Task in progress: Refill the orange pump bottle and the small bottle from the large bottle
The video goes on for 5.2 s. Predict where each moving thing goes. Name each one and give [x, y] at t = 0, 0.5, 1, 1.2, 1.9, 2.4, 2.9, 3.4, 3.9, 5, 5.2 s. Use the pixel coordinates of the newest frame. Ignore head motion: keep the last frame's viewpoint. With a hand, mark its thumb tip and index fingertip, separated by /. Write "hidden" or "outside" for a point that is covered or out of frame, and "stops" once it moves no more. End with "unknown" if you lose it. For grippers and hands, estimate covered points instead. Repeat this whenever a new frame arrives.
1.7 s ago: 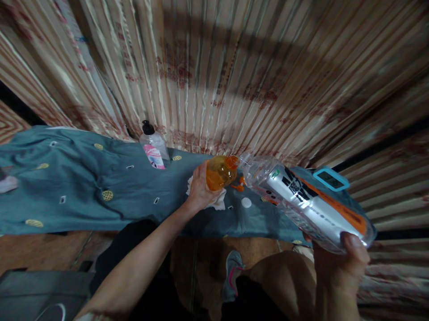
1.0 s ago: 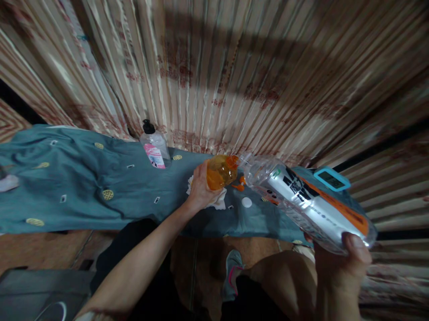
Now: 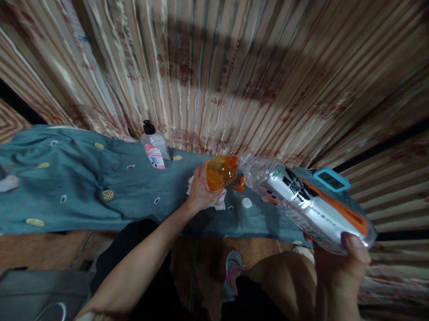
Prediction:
large clear bottle with silver and orange label: [307, 202] [305, 203] [301, 202] [298, 201] [287, 199] [286, 198] [285, 201] [282, 198] [285, 197] [290, 196] [290, 197]
left hand: [221, 189]/[211, 162] [220, 188]/[212, 162] [220, 187]/[210, 162] [219, 187]/[211, 162] [218, 186]/[208, 162] [219, 186]/[213, 165] [217, 188]/[208, 164] [219, 188]/[205, 162] stops
right hand: [336, 231]/[336, 207] [337, 229]/[333, 207] [334, 227]/[327, 205] [331, 226]/[318, 209] [320, 227]/[308, 212] [319, 223]/[305, 207] [316, 222]/[304, 208] [310, 219]/[304, 205] unknown

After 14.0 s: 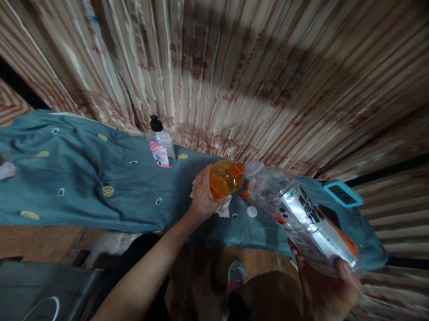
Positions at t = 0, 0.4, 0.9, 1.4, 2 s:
large clear bottle with silver and orange label: [303, 217] [300, 215] [304, 215] [306, 218] [313, 221]
right hand: [333, 253]/[323, 230] [332, 250]/[319, 227] [338, 254]/[327, 228] [340, 255]/[328, 227] [347, 259]/[338, 230]

